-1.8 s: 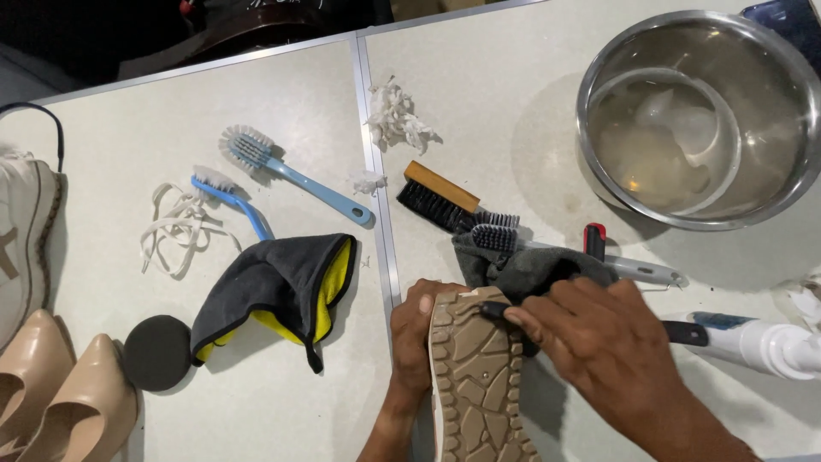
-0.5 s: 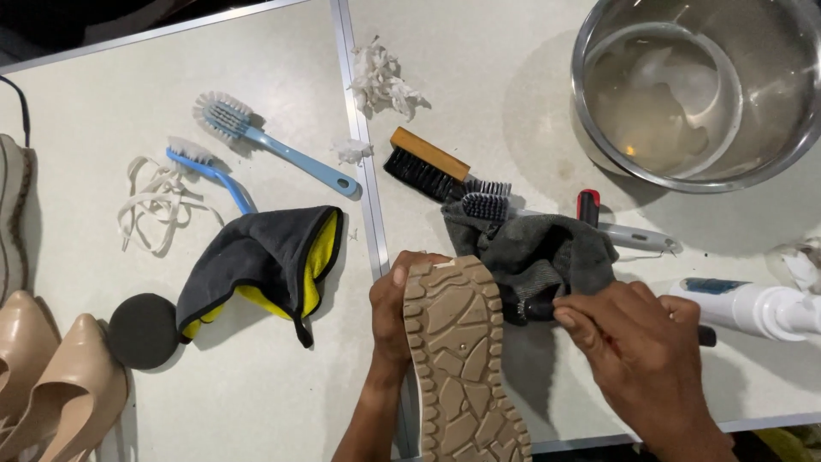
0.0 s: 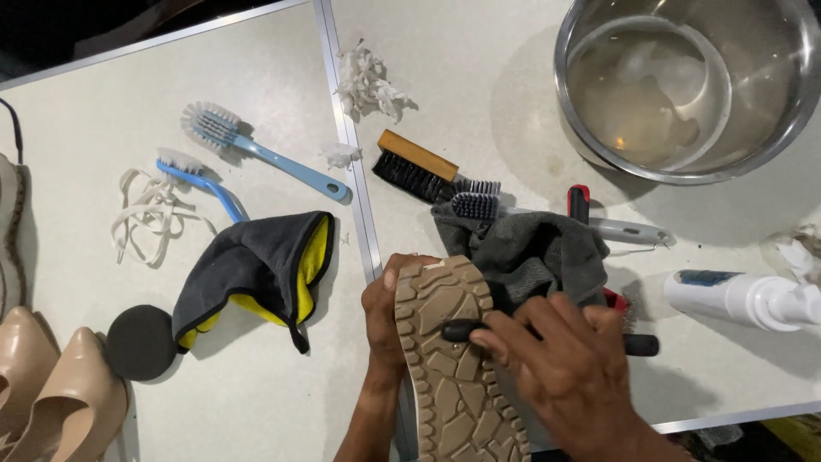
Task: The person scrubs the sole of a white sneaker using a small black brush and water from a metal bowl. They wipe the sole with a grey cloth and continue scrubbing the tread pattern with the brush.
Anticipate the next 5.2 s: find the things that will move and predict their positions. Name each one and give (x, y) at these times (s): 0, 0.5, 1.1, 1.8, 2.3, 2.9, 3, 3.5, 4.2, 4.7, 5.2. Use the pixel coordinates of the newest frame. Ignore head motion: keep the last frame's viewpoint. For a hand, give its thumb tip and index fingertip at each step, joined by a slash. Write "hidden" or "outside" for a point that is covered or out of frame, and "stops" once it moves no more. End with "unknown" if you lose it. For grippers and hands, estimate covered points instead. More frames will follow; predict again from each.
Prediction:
white sneaker with brown tread sole: (455, 376) (454, 374) (460, 367) (463, 364) (453, 371) (441, 372) (444, 371) (445, 376) (439, 341) (449, 331) (441, 336)
small black long-handled brush: (552, 338) (571, 335) (565, 393) (549, 369) (538, 404) (543, 437) (537, 426) (534, 412) (587, 348) (551, 330) (554, 322)
left hand: (391, 272)/(436, 266) (393, 273)/(436, 266) (382, 274)/(419, 262) (399, 271)/(422, 262) (379, 285)/(417, 270) (367, 290)/(405, 272) (374, 288)/(410, 273) (375, 289)/(411, 275) (362, 215)/(410, 228) (369, 225)/(408, 207) (446, 379)/(386, 305)
right hand: (477, 330)/(493, 329) (495, 332)/(519, 333) (519, 352)/(523, 327) (494, 326)/(502, 308) (493, 366)/(503, 329) (495, 414)/(505, 377) (493, 393)/(502, 358) (487, 378)/(501, 347) (544, 343)/(521, 317) (502, 334)/(484, 310) (502, 338)/(485, 312)

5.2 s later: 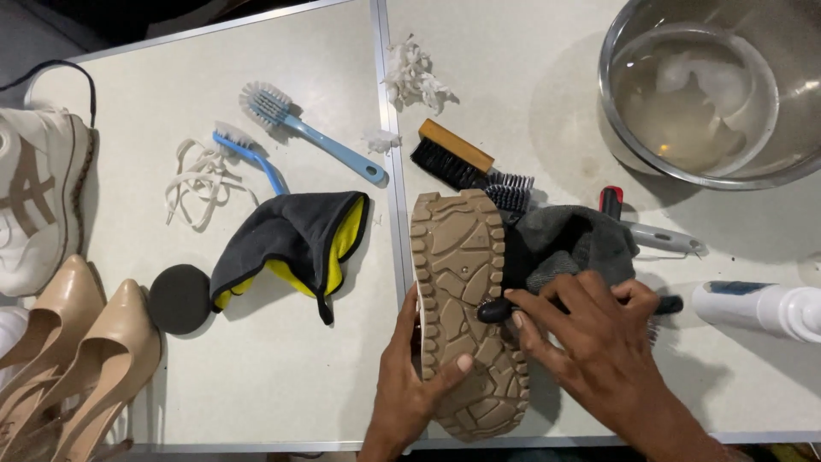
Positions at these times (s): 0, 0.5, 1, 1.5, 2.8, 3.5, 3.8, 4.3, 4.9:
white sneaker with brown tread sole: (467, 313) (455, 322) (452, 331) (450, 332) (457, 335) (455, 336) (455, 344) (442, 347) (448, 343)
small black long-handled brush: (580, 308) (566, 282) (556, 256) (548, 250) (561, 238) (587, 251) (593, 256) (593, 293) (570, 299)
left hand: (470, 351)/(415, 281) (453, 357)/(408, 287) (447, 367)/(409, 291) (443, 366)/(413, 291) (450, 369)/(419, 292) (452, 372)/(417, 291) (446, 385)/(433, 296) (428, 400)/(401, 308) (437, 387)/(407, 304)
right hand: (527, 320)/(512, 293) (496, 301)/(512, 300) (499, 289)/(517, 279) (493, 299)/(507, 281) (508, 289)/(521, 269) (520, 287)/(532, 278) (532, 293)/(535, 282) (536, 306)/(528, 285) (504, 304)/(501, 297)

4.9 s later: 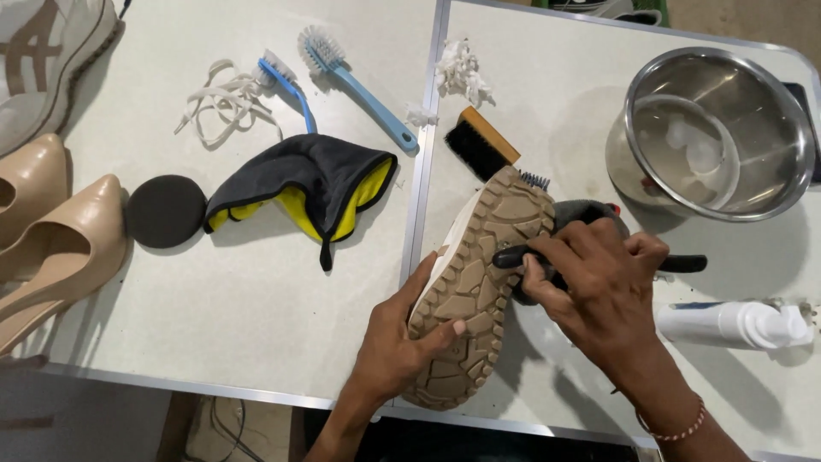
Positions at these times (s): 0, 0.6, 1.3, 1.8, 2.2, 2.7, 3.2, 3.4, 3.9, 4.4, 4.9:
small black long-handled brush: (599, 261) (619, 261) (621, 265) (623, 270) (603, 272) (623, 268) (641, 280) (610, 278) (635, 277) (644, 286) (605, 284)
right hand: (536, 259)/(532, 254) (559, 263)/(552, 249) (559, 268)/(554, 252) (566, 263)/(561, 246) (544, 266)/(543, 250) (561, 259)/(559, 245) (574, 267)/(576, 255) (548, 264)/(548, 256) (571, 266)/(572, 253) (575, 272)/(573, 256) (545, 270)/(544, 258)

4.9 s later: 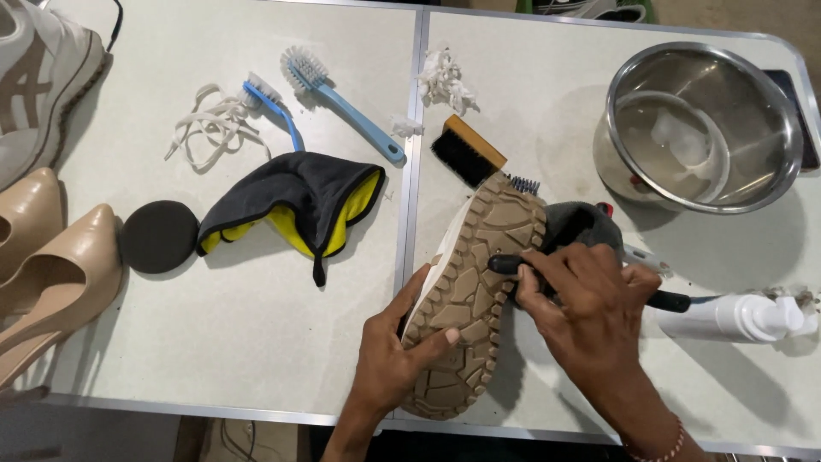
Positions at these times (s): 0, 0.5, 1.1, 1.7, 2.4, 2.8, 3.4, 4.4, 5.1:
small black long-handled brush: (589, 282) (606, 273) (636, 283) (586, 282) (576, 310) (571, 309) (593, 328) (584, 294) (575, 302)
right hand: (529, 272)/(527, 260) (547, 269)/(538, 255) (564, 271)/(561, 255) (533, 275)/(522, 243) (511, 284)/(515, 247) (504, 282)/(512, 247) (519, 312)/(519, 272) (523, 268)/(529, 237) (511, 275)/(519, 238)

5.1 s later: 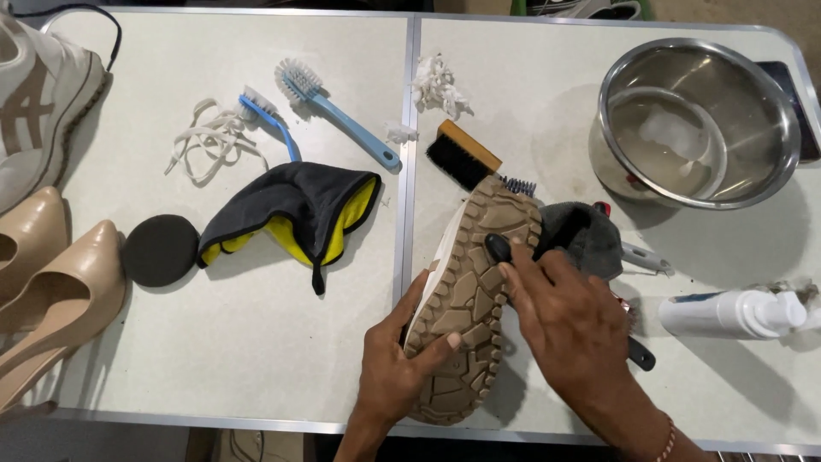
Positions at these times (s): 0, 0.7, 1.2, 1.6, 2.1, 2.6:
small black long-handled brush: (570, 303) (563, 322) (590, 311) (584, 316) (577, 345) (585, 323)
right hand: (505, 278)/(512, 240) (504, 301)/(505, 264) (532, 280)/(540, 242) (525, 290)/(532, 253) (514, 331)/(508, 286) (530, 303)/(533, 264)

